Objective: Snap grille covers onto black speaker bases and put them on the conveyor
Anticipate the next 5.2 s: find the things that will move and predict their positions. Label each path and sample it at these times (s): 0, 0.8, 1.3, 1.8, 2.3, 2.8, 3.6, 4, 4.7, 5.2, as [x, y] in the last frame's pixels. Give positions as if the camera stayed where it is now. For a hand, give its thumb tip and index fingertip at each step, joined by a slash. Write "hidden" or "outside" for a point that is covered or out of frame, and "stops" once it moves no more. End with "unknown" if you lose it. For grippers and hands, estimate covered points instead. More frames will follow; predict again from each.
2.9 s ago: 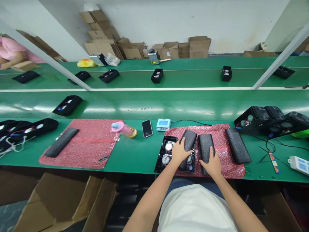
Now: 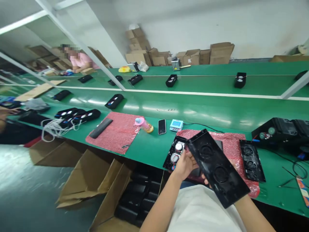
black grille cover: [219, 146] [219, 146] [219, 146] [219, 146] [219, 146] [219, 146] [213, 156] [212, 155] [207, 156] [203, 155]
black grille cover: [217, 168] [175, 159] [176, 154] [177, 151] [178, 152] [177, 151] [177, 152] [177, 152] [170, 149] [184, 154]
black speaker base: [175, 153] [181, 147] hidden hidden hidden hidden hidden hidden hidden [180, 154]
left hand: [186, 150]/[198, 154] [178, 156]/[178, 154] [171, 151]/[171, 150] [181, 158]/[172, 142] [181, 160]/[174, 145] [181, 160]/[173, 145] [181, 160]/[174, 145] [182, 161]/[173, 144] [175, 156]/[165, 143] [186, 157]/[178, 145]
right hand: [221, 159]/[206, 177] [175, 171]/[175, 159] [204, 167]/[203, 168] [216, 163]/[215, 163] [219, 165]/[219, 163] [221, 165]/[222, 162] [219, 164]/[222, 160] [218, 165]/[220, 161] [210, 164]/[213, 163] [204, 163]/[217, 162]

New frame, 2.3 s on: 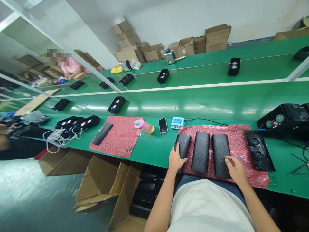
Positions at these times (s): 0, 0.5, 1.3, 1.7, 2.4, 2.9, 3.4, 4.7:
black grille cover: [221, 155] [221, 155] [221, 155] [221, 155] [216, 155] [213, 156] stops
black grille cover: [182, 150] [181, 149] [181, 149] [181, 149] [173, 147] [187, 150] stops
left hand: [186, 158]/[177, 143] [185, 158]/[176, 143] [186, 158]/[177, 143] [187, 158]/[176, 142] [180, 154]/[167, 143] [190, 154]/[181, 143] [185, 153]/[180, 142] [184, 152]/[180, 141]
right hand: [225, 159]/[225, 158] [227, 159]/[228, 156] [225, 159]/[227, 153] [225, 159]/[225, 154] [216, 159]/[219, 157] [210, 159]/[223, 156] [217, 157]/[221, 151] [218, 151]/[221, 152]

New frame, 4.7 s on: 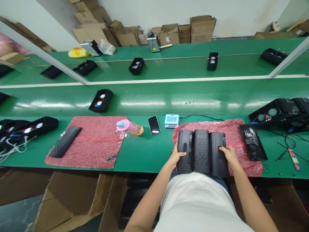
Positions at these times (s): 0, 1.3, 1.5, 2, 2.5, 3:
right hand: [220, 148]/[222, 149] [219, 149]/[222, 148] [219, 148]/[222, 148] [219, 156]/[221, 149] stops

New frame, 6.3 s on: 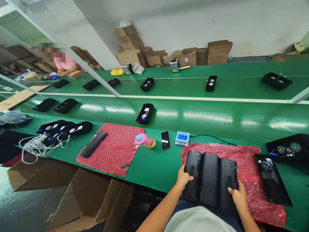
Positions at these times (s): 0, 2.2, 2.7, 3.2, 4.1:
black grille cover: [226, 186] [226, 184] [226, 183] [239, 188] [277, 140]
black grille cover: [194, 176] hidden hidden [193, 173] [190, 133]
black speaker base: [190, 176] hidden hidden hidden [195, 135]
black speaker base: [232, 186] [231, 185] [231, 185] [247, 173] [287, 143]
right hand: [229, 186]/[232, 177] [229, 186]/[232, 175] [228, 184]/[235, 174] [240, 187]/[245, 176] [276, 149]/[276, 143]

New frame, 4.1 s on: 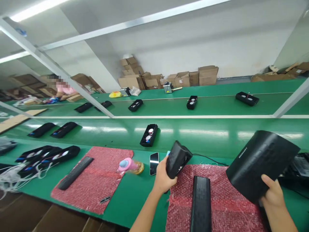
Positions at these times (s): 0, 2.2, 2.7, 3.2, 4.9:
black grille cover: [258, 164] [230, 134] stops
black grille cover: [176, 159] hidden [140, 192] [161, 162] [212, 130]
black speaker base: [182, 161] [188, 170] [210, 179] [198, 136] [217, 142]
right hand: [259, 175]/[262, 166] [204, 157]/[205, 161] [205, 149]/[203, 151] [196, 124]/[198, 123] [228, 205]/[225, 198]

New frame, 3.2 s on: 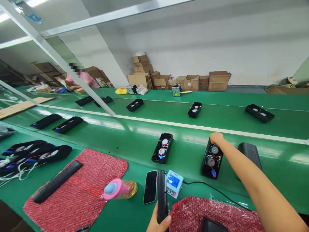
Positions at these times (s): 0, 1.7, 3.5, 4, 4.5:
black grille cover: [163, 198] [231, 152] [238, 157] stops
black speaker base: [212, 158] [240, 173] stops
black speaker base: [163, 148] [163, 148] [175, 148] [181, 150] outside
left hand: [166, 214]/[164, 200] [229, 157]/[218, 143] [189, 150]/[185, 147] [186, 141]/[186, 144] outside
right hand: [210, 140]/[212, 139] outside unknown

